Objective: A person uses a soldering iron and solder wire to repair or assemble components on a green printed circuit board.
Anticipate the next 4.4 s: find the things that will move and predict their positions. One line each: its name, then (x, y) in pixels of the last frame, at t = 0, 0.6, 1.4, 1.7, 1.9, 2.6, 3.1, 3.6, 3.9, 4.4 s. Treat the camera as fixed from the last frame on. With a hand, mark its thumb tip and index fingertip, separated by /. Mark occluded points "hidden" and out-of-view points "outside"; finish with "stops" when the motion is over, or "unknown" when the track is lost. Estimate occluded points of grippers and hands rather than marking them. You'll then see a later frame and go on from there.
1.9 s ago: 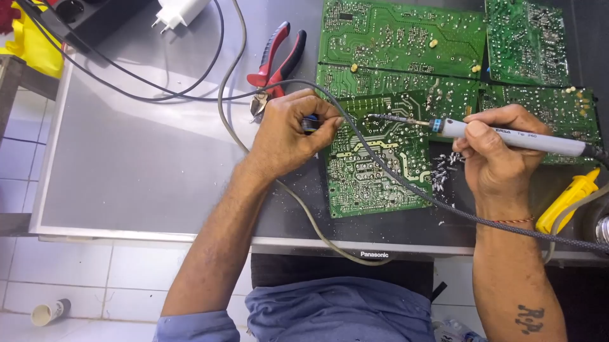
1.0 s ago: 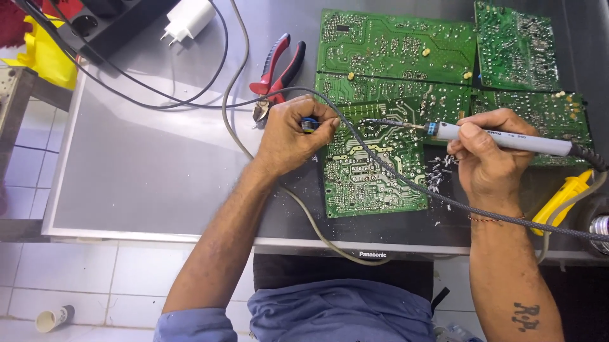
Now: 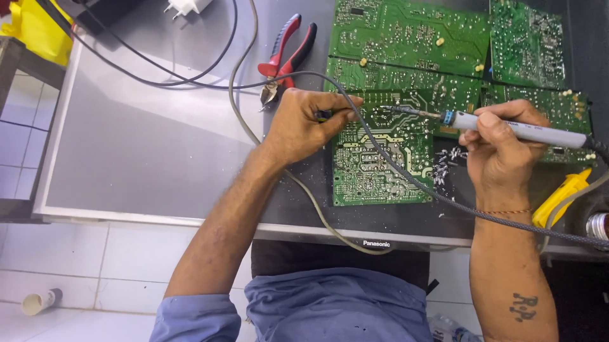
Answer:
gray soldering iron: (489, 124) (504, 115) (491, 130) (483, 136) (483, 136) (484, 135) (480, 135) stops
left hand: (352, 114)/(357, 116) (356, 107)/(348, 114) (354, 104)/(345, 103) stops
right hand: (484, 116)/(483, 116) (530, 110)/(503, 93) (480, 122)/(473, 105) (473, 124)/(473, 120) (470, 125)/(472, 119) (473, 123)/(473, 120) (469, 122)/(472, 120) (463, 124)/(464, 120) stops

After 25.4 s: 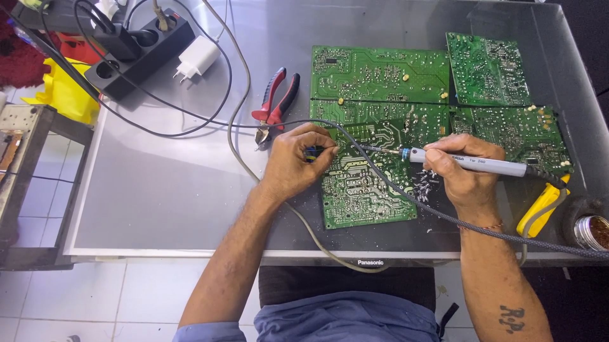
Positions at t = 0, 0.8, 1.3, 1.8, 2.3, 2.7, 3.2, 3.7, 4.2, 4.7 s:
gray soldering iron: (445, 161) (445, 160) (445, 160) (445, 156) (446, 155) (446, 156) (447, 156) (457, 156) (459, 160) (452, 163)
small blue and yellow solder wire spool: (313, 151) (314, 152) (314, 152) (314, 151) (315, 151) (315, 151) (313, 150) (301, 146) (305, 150) (301, 153)
left hand: (338, 150)/(335, 147) (338, 150)/(336, 147) (338, 149)/(336, 147) (338, 149)/(335, 147) (337, 150)/(335, 147) (338, 151)/(335, 148) (335, 150)/(333, 148) (329, 143)/(326, 145) (334, 147)/(330, 146) (327, 147)/(317, 154)
right hand: (431, 150)/(428, 148) (432, 150)/(429, 147) (432, 151)/(428, 147) (432, 144)/(428, 147) (432, 143)/(429, 145) (432, 144)/(428, 145) (433, 144)/(430, 146) (447, 142)/(445, 147) (446, 147)/(446, 147) (440, 152)/(438, 149)

